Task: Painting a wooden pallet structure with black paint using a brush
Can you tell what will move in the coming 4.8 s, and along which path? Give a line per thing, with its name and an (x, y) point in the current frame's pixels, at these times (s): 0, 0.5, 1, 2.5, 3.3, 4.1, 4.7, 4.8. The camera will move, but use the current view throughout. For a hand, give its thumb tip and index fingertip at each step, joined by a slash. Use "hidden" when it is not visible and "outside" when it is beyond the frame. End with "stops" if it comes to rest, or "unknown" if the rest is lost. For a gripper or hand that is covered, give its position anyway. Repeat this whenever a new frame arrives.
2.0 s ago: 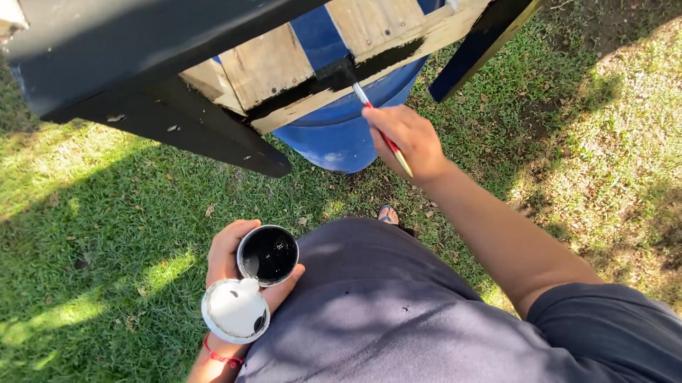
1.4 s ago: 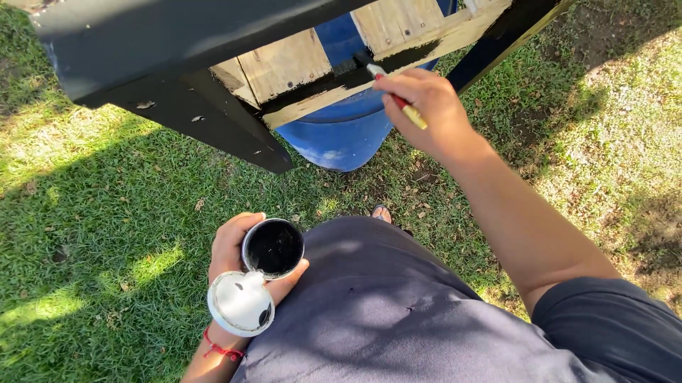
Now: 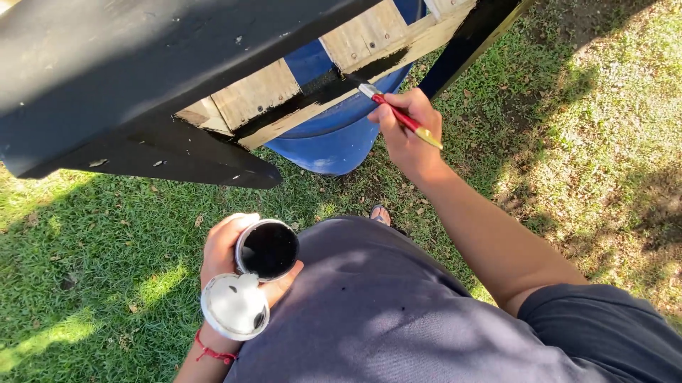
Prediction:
red-handled paintbrush: (394, 112) (401, 85) (377, 122) (391, 110) (419, 59) (431, 60) (397, 108) (427, 77)
right hand: (386, 103)/(390, 99) (391, 84)/(387, 82) (370, 118)/(370, 114) (379, 103)/(373, 104) (403, 54)/(398, 62) (424, 61)/(418, 60) (389, 106)/(385, 108) (418, 81)/(416, 83)

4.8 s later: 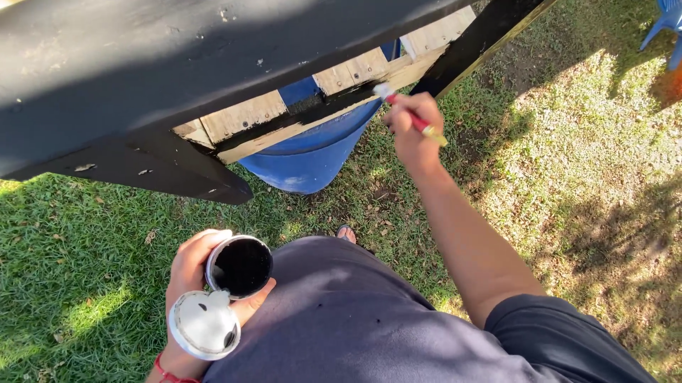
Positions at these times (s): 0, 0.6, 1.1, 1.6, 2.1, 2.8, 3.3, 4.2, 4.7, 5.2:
red-handled paintbrush: (405, 111) (352, 140) (414, 130) (361, 200) (347, 138) (351, 148) (431, 117) (418, 115) (420, 109) (353, 145)
paint jar with white flip lid: (239, 268) (245, 267) (239, 277) (258, 273) (254, 277) (245, 271) (247, 271) (241, 274) (239, 277) (240, 272)
left hand: (270, 286)/(226, 239) (275, 286)/(235, 237) (270, 293)/(227, 245) (287, 292)/(252, 243) (283, 296)/(248, 248) (273, 292)/(239, 239) (274, 291)/(240, 238) (270, 295)/(234, 246) (267, 296)/(227, 245) (269, 292)/(233, 239)
right hand: (397, 113)/(395, 115) (351, 142)/(343, 125) (406, 138)/(399, 128) (377, 229)/(346, 209) (352, 153)/(349, 147) (358, 165)/(352, 159) (426, 127)/(419, 133) (420, 130)/(415, 142) (424, 119)/(417, 136) (359, 160)/(349, 159)

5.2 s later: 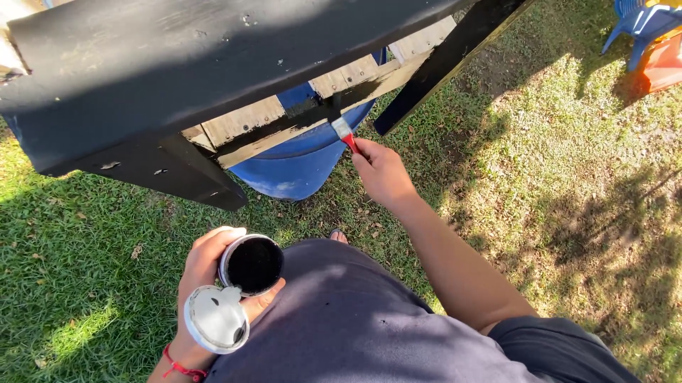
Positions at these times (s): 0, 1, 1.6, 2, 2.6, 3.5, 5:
red-handled paintbrush: (351, 143) (358, 139) (362, 145) (399, 129) (412, 135) (389, 120) (382, 135)
right hand: (357, 157)/(347, 157) (363, 136)/(347, 145) (364, 153)/(355, 160) (402, 136)/(401, 148) (412, 163)/(407, 142) (393, 128)/(385, 119) (383, 143)/(381, 135)

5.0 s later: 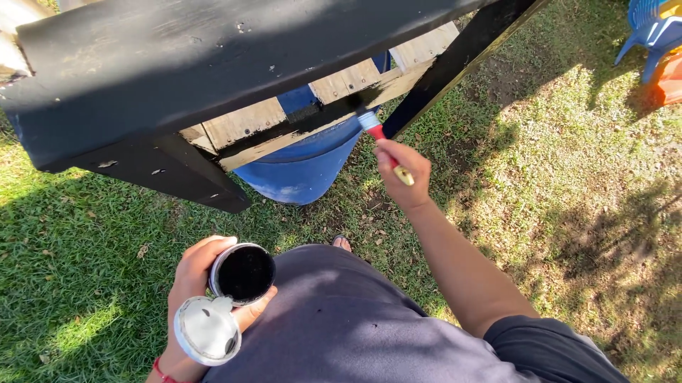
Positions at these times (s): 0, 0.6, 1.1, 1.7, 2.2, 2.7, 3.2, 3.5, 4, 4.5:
red-handled paintbrush: (383, 141) (424, 85) (424, 93) (411, 117) (438, 93) (406, 124) (408, 131) (390, 137) (364, 142) (382, 144)
paint jar with white flip lid: (242, 274) (245, 274) (243, 274) (238, 275) (242, 274) (240, 274) (225, 281) (187, 283) (165, 285) (172, 285)
left hand: (270, 295)/(230, 244) (273, 294)/(234, 244) (273, 294)/(232, 244) (268, 295)/(227, 244) (270, 296)/(231, 243) (268, 297)/(230, 244) (252, 301)/(220, 249) (217, 306)/(188, 252) (190, 308)/(171, 248) (198, 307)/(182, 247)
right hand: (384, 150)/(381, 142) (430, 87)/(420, 87) (429, 94)/(419, 92) (421, 113)/(414, 116) (442, 82)/(438, 92) (412, 119)/(410, 131) (409, 136)/(408, 139) (392, 143)/(392, 145) (374, 143)/(371, 147) (387, 148)/(382, 150)

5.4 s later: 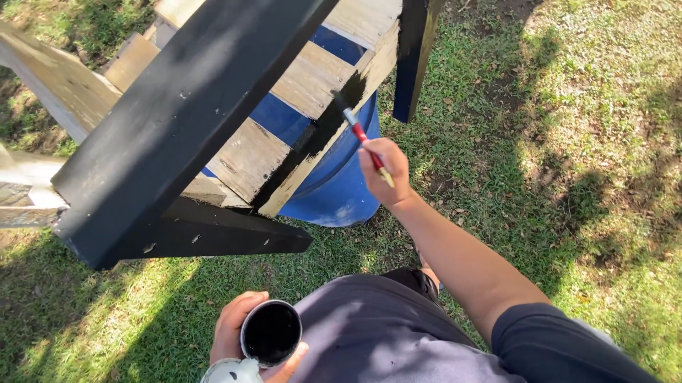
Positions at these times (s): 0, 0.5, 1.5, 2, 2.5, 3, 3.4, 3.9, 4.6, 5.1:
red-handled paintbrush: (362, 136) (374, 120) (391, 40) (384, 49) (386, 39) (417, 65) (413, 55) (344, 167) (341, 180) (308, 216)
paint jar with white flip lid: (270, 334) (293, 324) (328, 302) (321, 298) (315, 300) (317, 303) (323, 309) (320, 320) (269, 357) (258, 369)
left hand: (303, 345)/(262, 301) (328, 335)/(283, 292) (364, 308)/(312, 272) (357, 305)/(305, 268) (352, 309)/(299, 272) (354, 312)/(303, 273) (359, 315)/(308, 279) (356, 324)/(303, 290) (305, 367)/(253, 326) (293, 377)/(242, 338)
right hand: (362, 150)/(362, 148) (377, 125)/(374, 123) (387, 33)/(383, 39) (380, 39)/(383, 49) (386, 20)/(386, 27) (418, 69)/(413, 67) (415, 62)/(411, 59) (346, 172)/(354, 186) (348, 187)/(345, 189) (318, 222)/(322, 234)

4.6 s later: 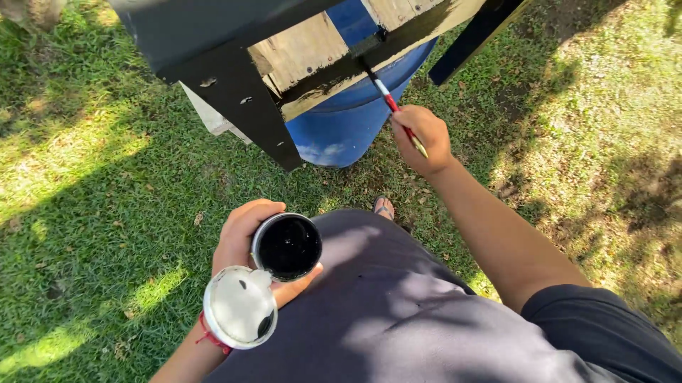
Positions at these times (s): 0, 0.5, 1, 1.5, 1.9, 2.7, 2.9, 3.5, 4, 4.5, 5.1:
red-handled paintbrush: (394, 107) (341, 131) (324, 145) (336, 117) (344, 121) (341, 130) (342, 148) (448, 148) (449, 246) (395, 219) (411, 178)
paint jar with white flip lid: (286, 249) (268, 257) (278, 255) (299, 256) (323, 257) (315, 261) (309, 260) (318, 230) (323, 234) (309, 251) (310, 252)
left hand: (317, 270)/(280, 214) (300, 276)/(260, 222) (309, 276)/(268, 221) (333, 268)/(289, 218) (355, 264)/(307, 220) (347, 271)/(300, 226) (345, 268)/(295, 224) (345, 249)/(300, 199) (336, 230)/(301, 205) (314, 244)/(284, 222) (336, 261)/(288, 220)
right hand: (397, 118)/(395, 118) (347, 142)/(347, 155) (333, 157)/(326, 153) (341, 129)/(342, 132) (350, 131)/(349, 139) (350, 132)/(355, 153) (351, 149)/(352, 158) (447, 160)/(448, 155) (470, 300)/(434, 238) (368, 225)/(373, 206) (421, 140)/(425, 160)

